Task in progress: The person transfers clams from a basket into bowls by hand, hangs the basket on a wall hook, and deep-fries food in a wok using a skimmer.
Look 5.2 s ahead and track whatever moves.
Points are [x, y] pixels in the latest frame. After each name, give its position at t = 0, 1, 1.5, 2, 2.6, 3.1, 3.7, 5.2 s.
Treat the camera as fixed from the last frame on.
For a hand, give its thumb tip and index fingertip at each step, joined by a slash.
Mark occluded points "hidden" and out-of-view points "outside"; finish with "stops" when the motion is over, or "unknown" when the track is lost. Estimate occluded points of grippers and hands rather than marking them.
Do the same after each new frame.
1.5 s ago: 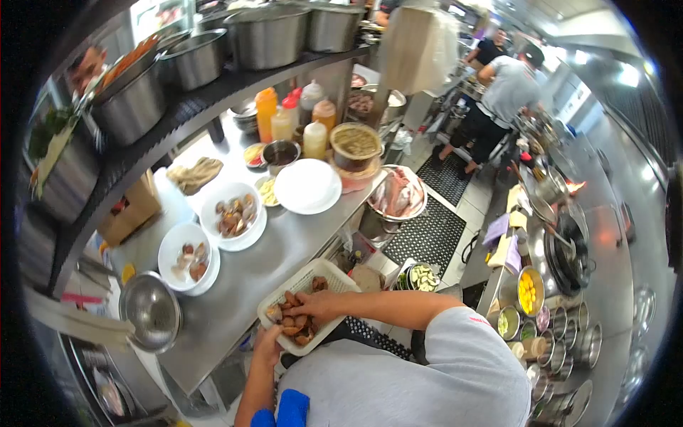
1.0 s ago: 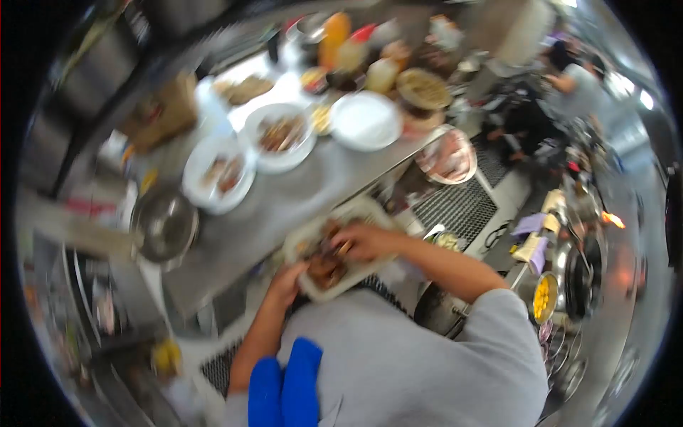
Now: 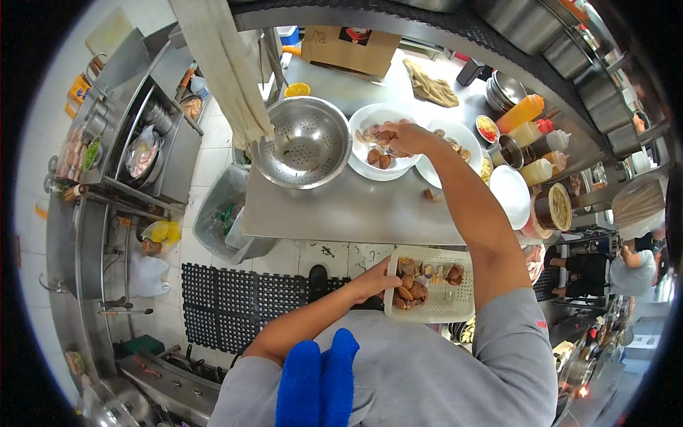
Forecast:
cream perforated plastic basket: [430, 285] [438, 282] [442, 284] [457, 283] [475, 284] [465, 281] [465, 289] [455, 281]
small brown clam: [431, 195] [433, 195] [427, 177] hidden hidden hidden hidden hidden
left hand: [400, 283]/[404, 259] [406, 279]/[407, 258] [412, 283]/[414, 264] [428, 274]/[434, 256] [450, 283]/[453, 258] [440, 284]/[443, 262] [442, 290]/[446, 270] [429, 284]/[434, 266]
right hand: [390, 144]/[383, 133] [436, 192]/[439, 193] [434, 184]/[439, 172] [491, 270]/[495, 257] [466, 278]/[481, 270] [446, 268]/[469, 265] [442, 276]/[451, 272] [432, 275]/[432, 265]

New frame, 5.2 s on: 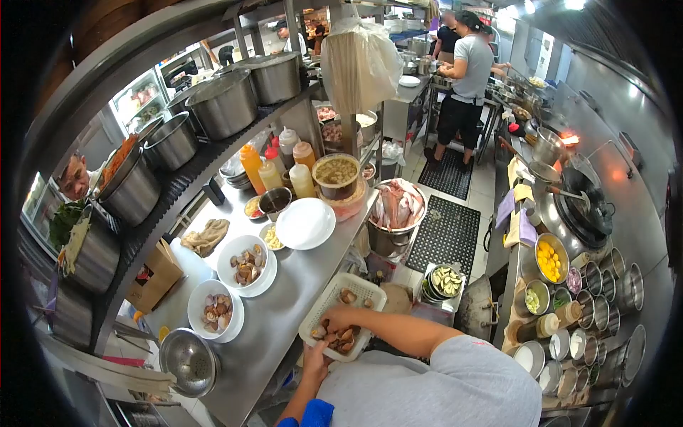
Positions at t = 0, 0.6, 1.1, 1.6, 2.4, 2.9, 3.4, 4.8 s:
cream perforated plastic basket: [343, 317] [327, 320] [317, 337] [305, 343] [323, 320] [331, 323] [320, 328] [304, 324]
handful of brown clams: hidden [327, 297] [232, 288] [208, 302] hidden hidden hidden hidden
handful of brown clams: hidden hidden hidden hidden [325, 323] [334, 324] [324, 325] [231, 273]
left hand: [326, 344]/[320, 329] [314, 345]/[307, 334] [307, 361]/[298, 349] [297, 368]/[289, 358] [305, 341]/[303, 329] [312, 341]/[306, 330] [303, 348]/[299, 336] [286, 343]/[283, 332]
right hand: [331, 332]/[326, 326] [326, 305]/[323, 299] [232, 284]/[233, 282] [210, 304]/[205, 291] [342, 312]/[336, 298] [348, 334]/[322, 312] [335, 334]/[316, 323] [311, 345]/[297, 326]

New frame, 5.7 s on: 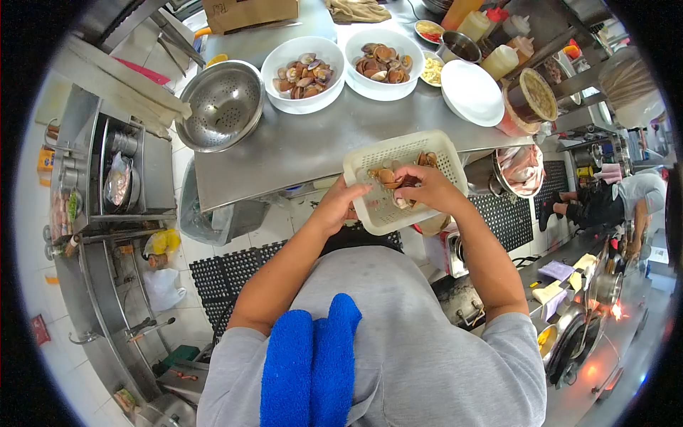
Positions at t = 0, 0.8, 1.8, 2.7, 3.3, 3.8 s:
cream perforated plastic basket: [406, 181] [407, 184] [369, 189] [397, 177] [396, 184] [399, 172]
handful of brown clams: [403, 187] [409, 185] [336, 60] hidden hidden hidden
handful of brown clams: hidden hidden hidden [369, 180] [362, 199] [397, 157]
left hand: [369, 186]/[368, 173] [371, 187]/[373, 174] [325, 198]/[331, 180] [357, 179]/[359, 166] [356, 187]/[355, 172] [354, 174]/[357, 163]
right hand: [399, 198]/[396, 184] [418, 182]/[406, 173] [325, 68]/[325, 63] [376, 194]/[370, 161] [365, 206]/[355, 191] [394, 153]/[394, 150]

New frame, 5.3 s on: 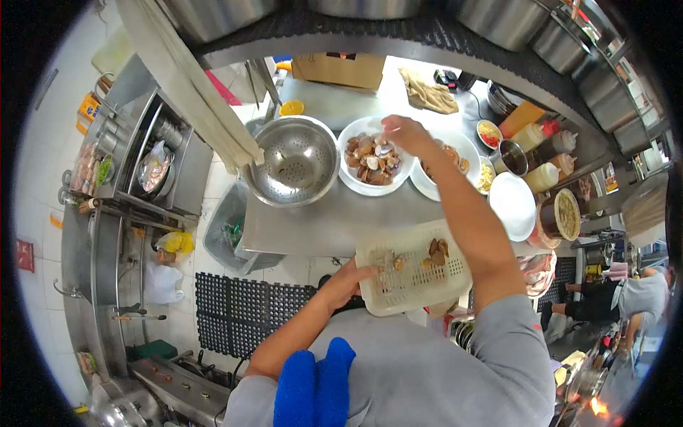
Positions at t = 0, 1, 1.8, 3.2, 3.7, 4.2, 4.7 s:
few brown clams: [393, 262] [407, 257] [408, 262] [385, 257] [398, 261] [398, 264] [465, 186]
left hand: [377, 271]/[381, 255] [398, 267]/[391, 249] [396, 271]/[397, 253] [373, 269]/[374, 251] [378, 272]/[379, 253] [380, 273]/[381, 254] [368, 271]/[369, 254]
right hand: [384, 137]/[384, 126] [442, 257]/[444, 242] [445, 243]/[445, 233] [395, 262]/[387, 247] [398, 273]/[389, 253] [405, 276]/[398, 258] [464, 201]/[466, 187]

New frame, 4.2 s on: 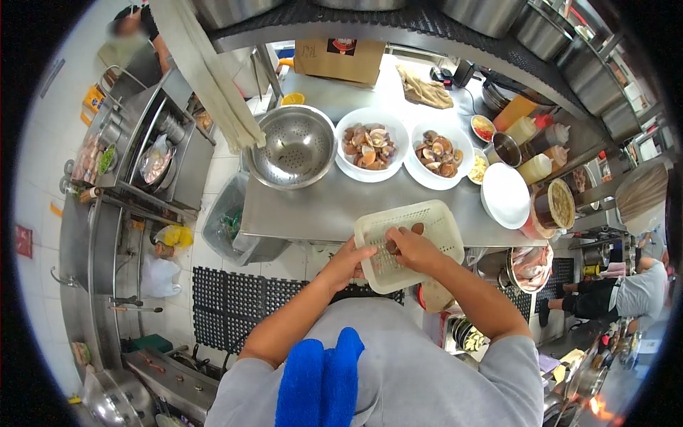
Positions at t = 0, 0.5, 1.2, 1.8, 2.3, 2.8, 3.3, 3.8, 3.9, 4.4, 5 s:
cream perforated plastic basket: [409, 246] [399, 244] [387, 236] [378, 234] [393, 235] [421, 255] [392, 279] [259, 293] [247, 293] [226, 287] [228, 272]
few brown clams: [393, 246] [457, 168] [453, 140] hidden hidden hidden hidden hidden hidden hidden hidden
single brown clam: [417, 228] [409, 226] [397, 216] [386, 213] [401, 217] [433, 238] [364, 284] [238, 298] [230, 297] [209, 298] [216, 279]
left hand: [374, 249]/[375, 235] [363, 249]/[364, 235] [350, 243]/[353, 233] [340, 244]/[341, 233] [364, 244]/[359, 229] [393, 259]/[387, 245] [360, 290]/[358, 271] [230, 305]/[238, 286] [220, 305]/[229, 288] [207, 306]/[210, 289] [205, 290]/[211, 274]
right hand: [399, 258]/[392, 239] [456, 183]/[458, 169] [455, 148]/[457, 134] [446, 149]/[451, 137] [399, 226]/[405, 220] [433, 250]/[431, 231] [363, 295]/[358, 277] [237, 309]/[232, 294] [228, 308]/[223, 294] [211, 307]/[205, 295] [218, 270]/[214, 271]

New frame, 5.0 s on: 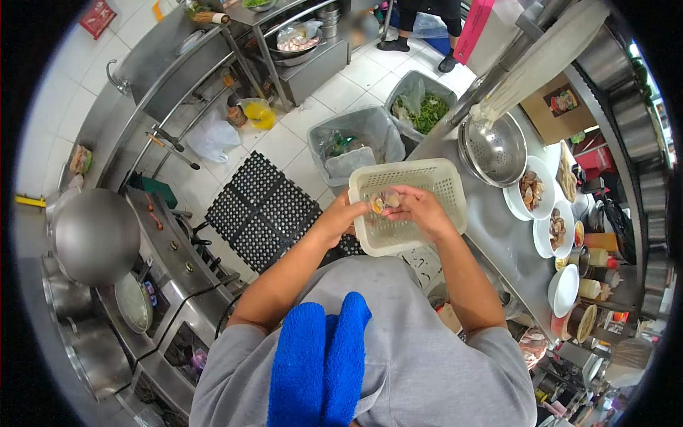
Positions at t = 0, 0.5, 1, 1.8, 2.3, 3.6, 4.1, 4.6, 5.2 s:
cream perforated plastic basket: [408, 205] [408, 207] [389, 198] [374, 192] [372, 176] [361, 156] [360, 147] [385, 110] [375, 69]
single brown clam: [385, 201] [423, 198] [555, 195] hidden hidden hidden hidden hidden hidden
left hand: [369, 204]/[372, 190] [381, 211]/[383, 198] [353, 204]/[354, 192] [343, 200]/[344, 192] [346, 184]/[344, 180] [334, 169]/[332, 165] [333, 159]/[333, 156] [356, 118]/[352, 116] [343, 65]/[341, 68]
right hand: [400, 196]/[386, 191] [439, 198]/[431, 188] [560, 190]/[558, 187] [577, 215]/[580, 215] [576, 239]/[577, 238] [562, 195]/[562, 194] [546, 197]/[547, 194] [542, 197]/[552, 191] [564, 231]/[566, 229]

